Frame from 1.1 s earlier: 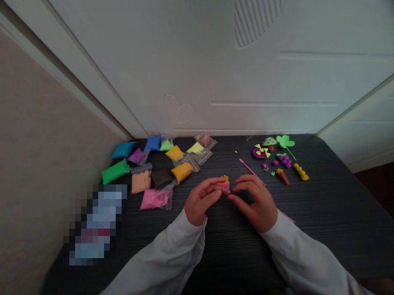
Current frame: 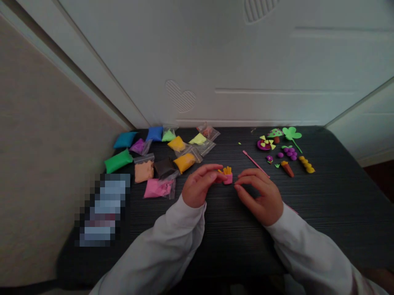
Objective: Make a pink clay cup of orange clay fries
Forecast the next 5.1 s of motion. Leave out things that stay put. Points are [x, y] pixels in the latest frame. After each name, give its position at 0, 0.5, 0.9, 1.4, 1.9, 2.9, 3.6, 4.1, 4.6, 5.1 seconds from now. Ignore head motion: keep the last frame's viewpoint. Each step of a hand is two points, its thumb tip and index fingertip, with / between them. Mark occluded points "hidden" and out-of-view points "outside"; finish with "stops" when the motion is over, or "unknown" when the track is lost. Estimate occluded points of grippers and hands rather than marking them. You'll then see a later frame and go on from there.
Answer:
left hand: [217, 174]/[221, 167] [200, 159]/[205, 157] [201, 160]/[207, 159] stops
right hand: [238, 188]/[235, 185] [224, 208]/[226, 205] [228, 208]/[229, 204] [224, 204]/[226, 203] [235, 207]/[229, 199] [226, 203]/[227, 200] [231, 209]/[225, 201] [230, 213]/[225, 202] [229, 213]/[223, 199] [234, 209]/[229, 205]

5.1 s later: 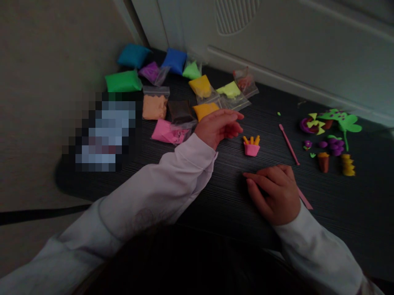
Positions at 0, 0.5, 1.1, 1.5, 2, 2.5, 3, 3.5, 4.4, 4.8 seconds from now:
right hand: [249, 183]/[243, 176] [244, 174]/[242, 172] [247, 179]/[248, 176] [249, 195]/[245, 172] [246, 198]/[241, 176] [246, 197]/[241, 175] [246, 198]/[241, 174] [244, 203]/[240, 175] [242, 201]/[240, 171] [249, 196]/[249, 167]

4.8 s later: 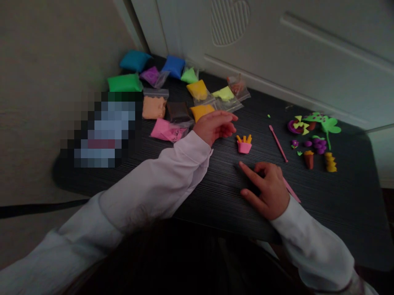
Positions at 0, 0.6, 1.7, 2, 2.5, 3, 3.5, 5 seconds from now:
left hand: [231, 116]/[237, 119] [232, 116]/[237, 120] [232, 116]/[236, 120] [232, 117]/[236, 120] [232, 116]/[237, 120] [232, 116]/[237, 120] [232, 116]/[237, 120] [240, 127]/[241, 129]
right hand: [242, 191]/[242, 164] [238, 173]/[240, 169] [237, 194]/[231, 169] [238, 194]/[234, 166] [238, 197]/[234, 169] [241, 199]/[236, 171] [256, 178]/[246, 160] [253, 169]/[246, 160]

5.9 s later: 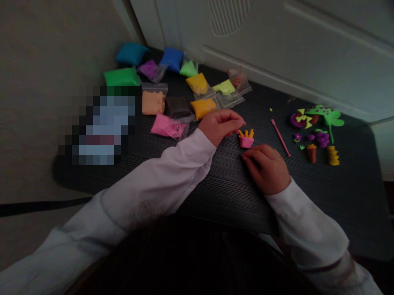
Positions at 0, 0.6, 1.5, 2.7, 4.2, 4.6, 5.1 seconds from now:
right hand: [246, 160]/[242, 156] [243, 162]/[240, 160] [240, 165]/[238, 165] [239, 174]/[235, 161] [231, 185]/[231, 160] stops

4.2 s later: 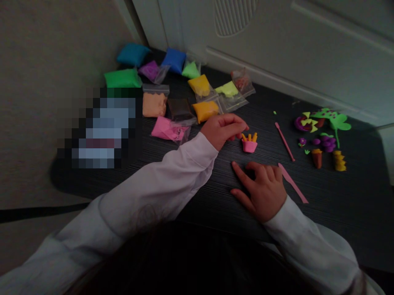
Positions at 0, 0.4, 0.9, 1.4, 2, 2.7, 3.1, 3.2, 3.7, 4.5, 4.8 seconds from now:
right hand: [234, 191]/[234, 164] [232, 194]/[231, 166] [232, 193]/[232, 167] [230, 198]/[231, 169] [229, 198]/[230, 168] [229, 196]/[230, 167] [230, 196]/[231, 166] [228, 200]/[228, 168] [230, 195]/[231, 165] [231, 193]/[233, 163] [226, 197]/[225, 170]

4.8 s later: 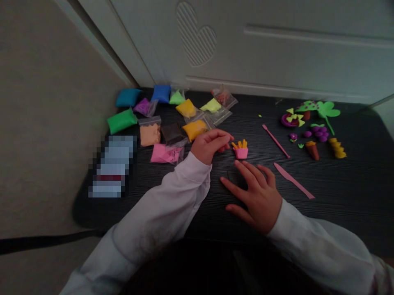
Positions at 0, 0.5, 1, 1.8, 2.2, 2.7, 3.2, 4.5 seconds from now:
right hand: [228, 207]/[222, 180] [239, 194]/[235, 180] [235, 195]/[227, 169] [234, 204]/[224, 179] [234, 204]/[225, 177] [234, 205]/[225, 177] [234, 199]/[227, 171] [234, 171]/[232, 171]

